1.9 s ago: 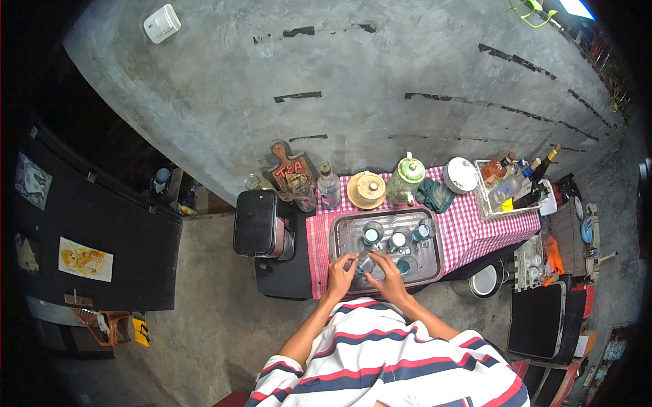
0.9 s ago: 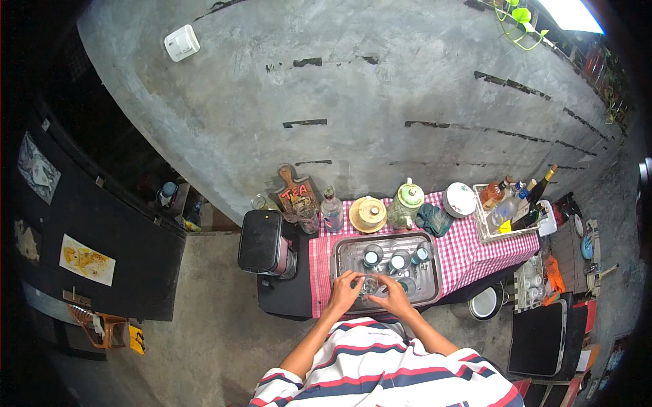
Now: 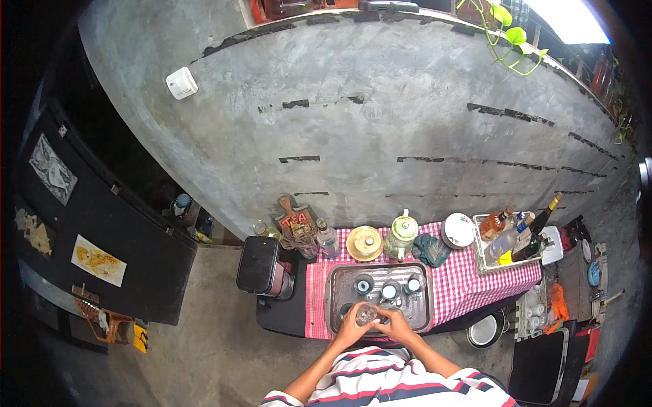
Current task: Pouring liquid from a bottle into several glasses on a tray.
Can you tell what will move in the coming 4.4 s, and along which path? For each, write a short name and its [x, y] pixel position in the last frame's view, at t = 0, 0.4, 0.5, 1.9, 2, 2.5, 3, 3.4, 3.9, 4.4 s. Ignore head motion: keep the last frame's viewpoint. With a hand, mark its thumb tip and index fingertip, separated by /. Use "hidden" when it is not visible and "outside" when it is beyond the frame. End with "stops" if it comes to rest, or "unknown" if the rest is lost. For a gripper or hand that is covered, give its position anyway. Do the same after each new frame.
small clear shot glass: [367, 315] [350, 315] [351, 316] [323, 319] [317, 318] [303, 323] [295, 323] [310, 312] [347, 302] [368, 303]
Bell's glass bottle with blue liquid: [327, 239] [327, 239] [327, 239] [327, 239] [327, 239] [329, 237] [334, 239] [367, 229] [454, 232] [490, 242]
left hand: [376, 321]/[365, 303] [362, 319]/[348, 308] [363, 319]/[349, 309] [337, 321]/[324, 310] [332, 320]/[320, 310] [316, 326]/[305, 314] [310, 325]/[299, 314] [325, 315]/[313, 303] [365, 306]/[352, 292] [388, 309]/[374, 289]
right hand: [373, 324]/[374, 308] [369, 316]/[373, 315] [369, 315]/[372, 315] [334, 253]/[343, 229] [330, 253]/[342, 231] [323, 249]/[337, 231] [328, 249]/[344, 235] [357, 241]/[377, 225] [452, 242]/[461, 211] [489, 251]/[492, 209]

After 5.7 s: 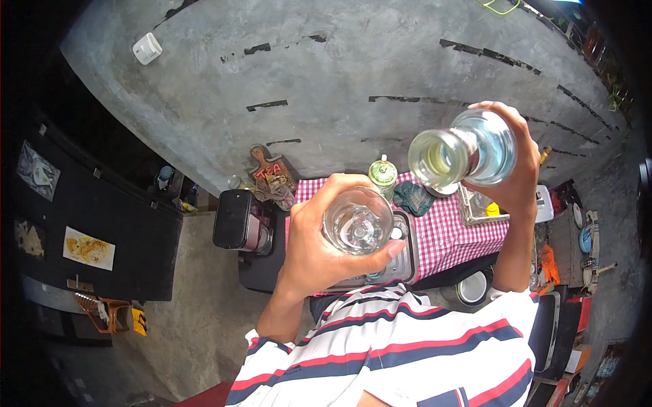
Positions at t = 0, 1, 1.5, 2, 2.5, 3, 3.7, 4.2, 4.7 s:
small clear shot glass: [358, 220] [372, 244] [367, 244] [372, 248] [372, 253] [369, 259] [339, 267] [288, 287] [284, 302]
Bell's glass bottle with blue liquid: [472, 151] [462, 180] [466, 175] [470, 177] [467, 181] [463, 186] [427, 202] [375, 179] [319, 173]
left hand: [397, 245]/[373, 190] [403, 268]/[379, 211] [399, 269]/[376, 215] [404, 273]/[380, 219] [403, 280]/[380, 223] [401, 281]/[378, 227] [371, 284]/[345, 239] [315, 291]/[289, 268] [307, 306]/[282, 286]
right hand: [458, 167]/[488, 103] [468, 175]/[473, 131] [472, 168]/[471, 131] [477, 168]/[473, 135] unknown

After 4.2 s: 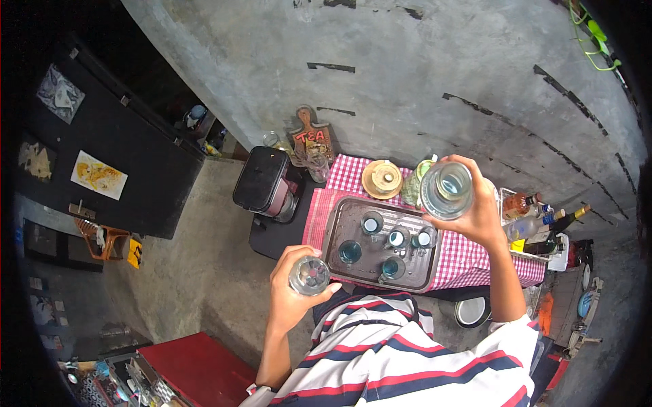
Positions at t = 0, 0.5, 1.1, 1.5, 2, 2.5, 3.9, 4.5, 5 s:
small clear shot glass: [310, 276] [298, 286] [266, 269] [260, 253] [265, 245] [298, 242] [392, 237] [404, 258] [400, 263]
Bell's glass bottle with blue liquid: [447, 190] [376, 158] [349, 160] [345, 161] stops
left hand: [339, 286]/[318, 256] [322, 296]/[300, 269] [288, 280]/[269, 252] [281, 265]/[264, 240] [284, 258]/[270, 231] [316, 257]/[304, 227] [391, 255]/[401, 221] [395, 271]/[401, 237] [386, 268]/[398, 249]
right hand: [427, 216]/[446, 159] [367, 184]/[382, 146] [341, 173]/[359, 151] [338, 174]/[355, 155] [340, 179]/[355, 157] [365, 186]/[372, 173] [408, 235]/[401, 225] [413, 258]/[414, 247] [404, 265]/[414, 253]

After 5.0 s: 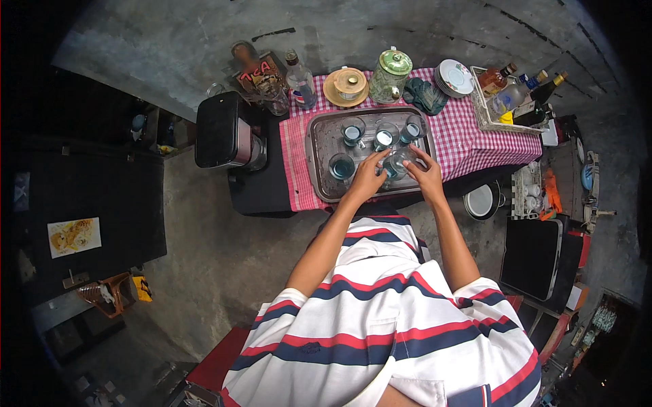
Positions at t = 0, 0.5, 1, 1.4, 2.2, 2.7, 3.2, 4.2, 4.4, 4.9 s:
small clear shot glass: [398, 163] [400, 162] [401, 157] [403, 157] [406, 160] [408, 167] [413, 167] [414, 163] [410, 158] [418, 146]
left hand: [386, 173]/[390, 149] [386, 173]/[393, 151] [383, 167]/[391, 152] [379, 161]/[392, 150] [384, 168]/[398, 148] [388, 178]/[396, 155] [384, 171]/[390, 150] [393, 151]/[385, 128] [389, 154]/[380, 123] [385, 149]/[375, 120]
right hand: [404, 163]/[409, 148] [403, 164]/[410, 145] [400, 167]/[408, 145] [399, 170]/[408, 146] [403, 171]/[415, 149] [413, 168]/[420, 157] [422, 165]/[423, 159] [413, 164]/[420, 151] [413, 160]/[417, 148] [421, 146]/[424, 135]

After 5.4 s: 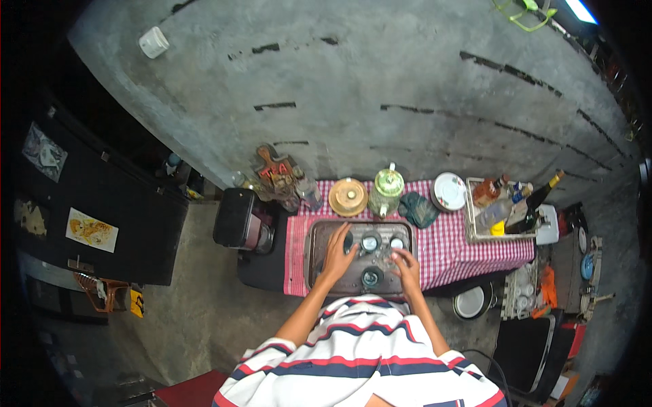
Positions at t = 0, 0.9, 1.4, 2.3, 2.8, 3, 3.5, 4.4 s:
small clear shot glass: [387, 258] [371, 259] [367, 262] [355, 272] [334, 264] [322, 266] [290, 264] [271, 272]
left hand: [358, 246]/[350, 225] [341, 274]/[328, 258] [341, 275]/[330, 259] [344, 277]/[331, 260] [340, 281]/[327, 242] [329, 277]/[324, 247] [302, 271]/[294, 251] [286, 276]/[273, 259]
right hand: [395, 255]/[394, 250] [374, 251]/[369, 248] [369, 253]/[364, 250] [355, 262]/[352, 259] [334, 254]/[333, 253] [323, 255]/[325, 255] [315, 209]/[329, 198] [306, 198]/[320, 180]

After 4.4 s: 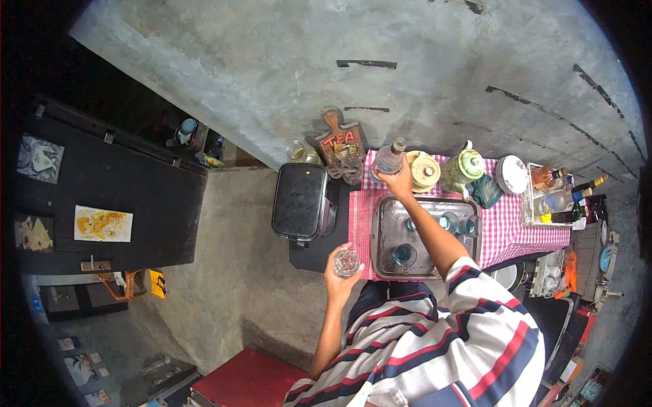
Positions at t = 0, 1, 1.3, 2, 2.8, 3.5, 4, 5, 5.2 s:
small clear shot glass: [346, 263] [448, 234] [508, 260] [541, 269] [538, 273] [540, 275] [538, 283] stops
Bell's glass bottle with blue liquid: [388, 161] [602, 172] [598, 215] [608, 244] [607, 250] [610, 246] [608, 249] [607, 250] hidden
left hand: [364, 266]/[347, 247] [473, 258]/[453, 207] [525, 285]/[520, 228] [546, 294]/[549, 235] [537, 297]/[548, 244] [540, 300]/[548, 249] [540, 308]/[547, 256] [539, 311]/[547, 262] [540, 313]/[545, 262]
right hand: [377, 173]/[391, 152] [565, 189]/[599, 137] [578, 220]/[614, 178] [601, 236]/[628, 211] [605, 242]/[629, 219] [609, 234]/[631, 216] stops

